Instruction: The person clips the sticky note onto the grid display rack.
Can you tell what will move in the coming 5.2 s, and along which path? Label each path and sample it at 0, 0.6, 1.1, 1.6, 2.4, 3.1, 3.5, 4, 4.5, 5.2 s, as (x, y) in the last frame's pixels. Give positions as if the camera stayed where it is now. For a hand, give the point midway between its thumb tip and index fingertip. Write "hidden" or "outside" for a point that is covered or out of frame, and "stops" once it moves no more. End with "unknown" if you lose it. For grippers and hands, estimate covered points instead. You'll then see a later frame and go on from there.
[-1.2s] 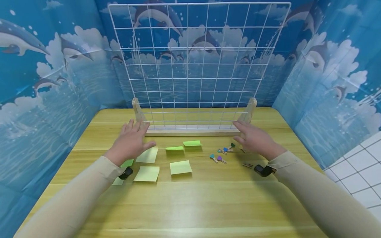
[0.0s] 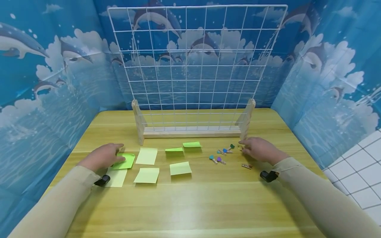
bright green sticky note: (124, 161) (124, 161) (124, 161) (124, 161) (123, 154) (126, 134) (130, 125) (139, 114) (142, 103) (146, 95)
wooden clip with yellow heart: (240, 147) (240, 147) (240, 147) (240, 145) (233, 135) (226, 128) (221, 122) (213, 116) (202, 108) (185, 96)
left hand: (131, 153) (131, 157) (130, 158) (129, 158) (125, 148) (127, 125) (131, 116) (139, 104) (143, 92) (147, 80)
right hand: (246, 147) (245, 148) (246, 150) (245, 146) (237, 136) (231, 126) (227, 120) (220, 114) (209, 107) (193, 95)

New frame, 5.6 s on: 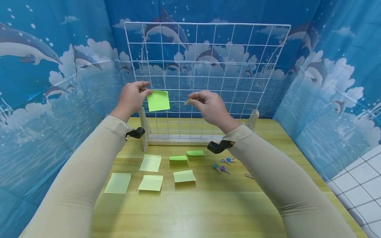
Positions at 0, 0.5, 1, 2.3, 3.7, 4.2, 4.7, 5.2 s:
wooden clip with yellow heart: (188, 101) (181, 100) (176, 97) (164, 89) stops
right hand: (195, 100) (189, 98) (183, 95) (169, 87) stops

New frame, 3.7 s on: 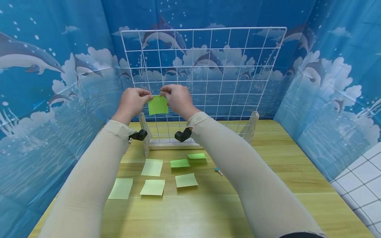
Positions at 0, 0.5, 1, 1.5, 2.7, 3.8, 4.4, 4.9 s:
right hand: (167, 92) (167, 92) (166, 92) (166, 90) (166, 91) (198, 103) (213, 111) (222, 115)

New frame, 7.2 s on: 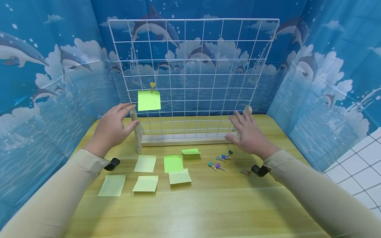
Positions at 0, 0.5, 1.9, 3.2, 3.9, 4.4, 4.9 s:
left hand: (143, 114) (144, 126) (148, 146) (149, 159) stops
right hand: (233, 125) (235, 135) (235, 143) (233, 150) (236, 154) stops

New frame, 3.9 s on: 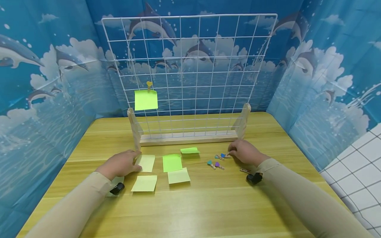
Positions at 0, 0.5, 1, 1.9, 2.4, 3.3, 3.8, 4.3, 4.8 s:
pale yellow sticky note: (145, 163) (145, 163) (145, 163) (146, 164) (146, 163) (145, 160) (146, 151) (156, 138) (162, 127)
left hand: (148, 161) (148, 161) (148, 162) (148, 161) (149, 161) (147, 152) (149, 144) (155, 131) (161, 119)

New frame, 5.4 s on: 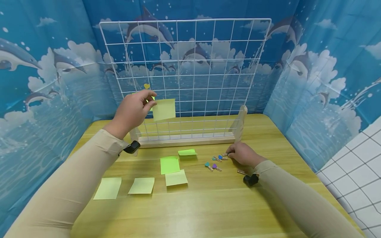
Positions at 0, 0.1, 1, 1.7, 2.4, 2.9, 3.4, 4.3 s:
pale yellow sticky note: (164, 110) (163, 108) (164, 102) stops
wooden clip with dark green heart: (226, 155) (226, 155) (226, 155) (226, 155) (226, 154) (225, 154) (214, 135) (191, 105)
left hand: (163, 100) (162, 98) (163, 91) stops
right hand: (233, 155) (233, 155) (233, 155) (233, 155) (233, 156) (232, 154) (221, 135) (199, 106)

